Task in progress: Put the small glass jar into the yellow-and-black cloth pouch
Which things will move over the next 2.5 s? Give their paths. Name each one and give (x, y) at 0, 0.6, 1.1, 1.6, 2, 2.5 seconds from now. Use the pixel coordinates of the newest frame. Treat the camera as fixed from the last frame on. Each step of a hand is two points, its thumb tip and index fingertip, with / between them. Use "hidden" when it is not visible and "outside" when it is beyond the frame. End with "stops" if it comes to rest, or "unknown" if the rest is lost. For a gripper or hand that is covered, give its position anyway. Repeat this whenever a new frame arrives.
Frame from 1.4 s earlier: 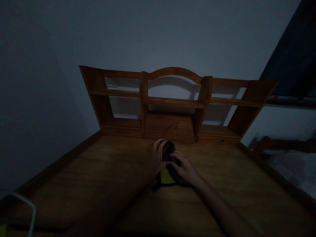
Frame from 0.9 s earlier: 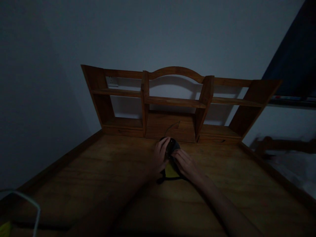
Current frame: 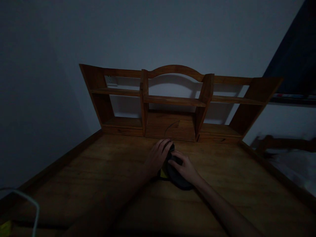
left hand: (166, 154)/(173, 143) (169, 153)/(167, 140) (167, 155)/(171, 142) (166, 155)/(173, 145) (170, 158)/(169, 141) unknown
right hand: (169, 161)/(168, 157) (172, 161)/(167, 156) (170, 162)/(169, 160) (167, 162)/(168, 159) (172, 155)/(173, 154) (173, 156)/(173, 153)

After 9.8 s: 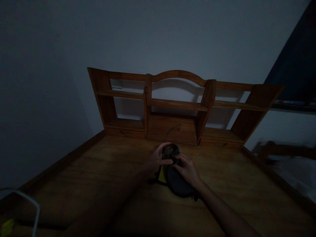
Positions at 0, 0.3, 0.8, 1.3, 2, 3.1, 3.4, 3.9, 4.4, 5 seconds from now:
left hand: (173, 163)/(171, 144) (173, 163)/(171, 144) (173, 163)/(172, 145) (173, 163)/(171, 143) (167, 148)/(171, 142) (173, 158)/(170, 143) (175, 161)/(171, 144) (170, 148)/(172, 142) (172, 156)/(171, 145) (174, 166)/(169, 141)

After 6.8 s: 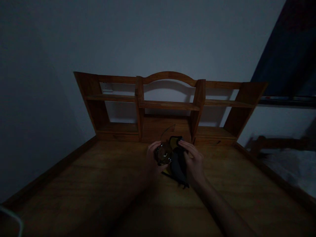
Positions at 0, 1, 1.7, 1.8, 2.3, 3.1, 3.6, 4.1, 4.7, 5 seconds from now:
small glass jar: (163, 154) (161, 152) (163, 153) (162, 151) (156, 152) (163, 157) stops
yellow-and-black cloth pouch: (178, 164) (169, 173) (170, 176) (169, 176) (172, 172) (175, 176) (170, 178) (168, 181) stops
left hand: (170, 162)/(162, 146) (161, 157)/(160, 144) (159, 156)/(164, 145) (159, 156)/(162, 144) (166, 159)/(153, 142) (170, 165)/(161, 147) (167, 163)/(161, 147) stops
right hand: (185, 150)/(180, 145) (169, 167)/(160, 159) (164, 167)/(160, 160) (167, 166)/(159, 159) (183, 159)/(175, 150) (180, 156)/(177, 146) (172, 165)/(162, 157) (169, 168)/(159, 158) (168, 169)/(157, 161) (168, 169)/(158, 163)

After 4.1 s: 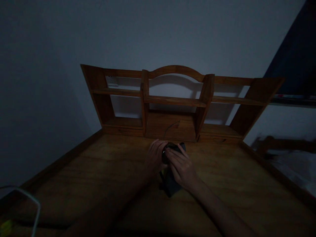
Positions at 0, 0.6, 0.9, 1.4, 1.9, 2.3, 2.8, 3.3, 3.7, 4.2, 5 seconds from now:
right hand: (173, 163)/(163, 153) (172, 163)/(161, 155) (172, 163)/(162, 157) (173, 162)/(166, 159) (168, 162)/(164, 148) (171, 165)/(165, 151) (172, 165)/(165, 154) (172, 164)/(168, 153) (170, 166)/(164, 151) (168, 166)/(162, 152) (168, 164)/(166, 156)

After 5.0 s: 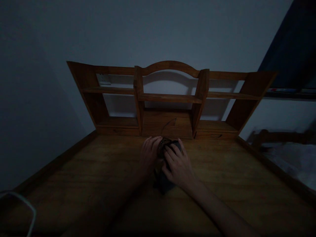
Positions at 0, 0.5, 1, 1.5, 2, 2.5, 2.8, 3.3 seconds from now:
yellow-and-black cloth pouch: (165, 172) (167, 176) (164, 175) (165, 175) (165, 174) (164, 176) (163, 176) (173, 169)
left hand: (163, 152)/(161, 139) (164, 152)/(162, 139) (166, 153)/(162, 139) (167, 155)/(163, 140) (166, 155)/(162, 139) (167, 157)/(164, 141) (168, 158)/(164, 141) (169, 158)/(161, 140)
right hand: (164, 163)/(162, 155) (169, 166)/(160, 155) (164, 164)/(160, 149) (166, 163)/(160, 149) (166, 163)/(160, 151) (167, 164)/(162, 153) (168, 166)/(159, 158) (187, 145)/(180, 138)

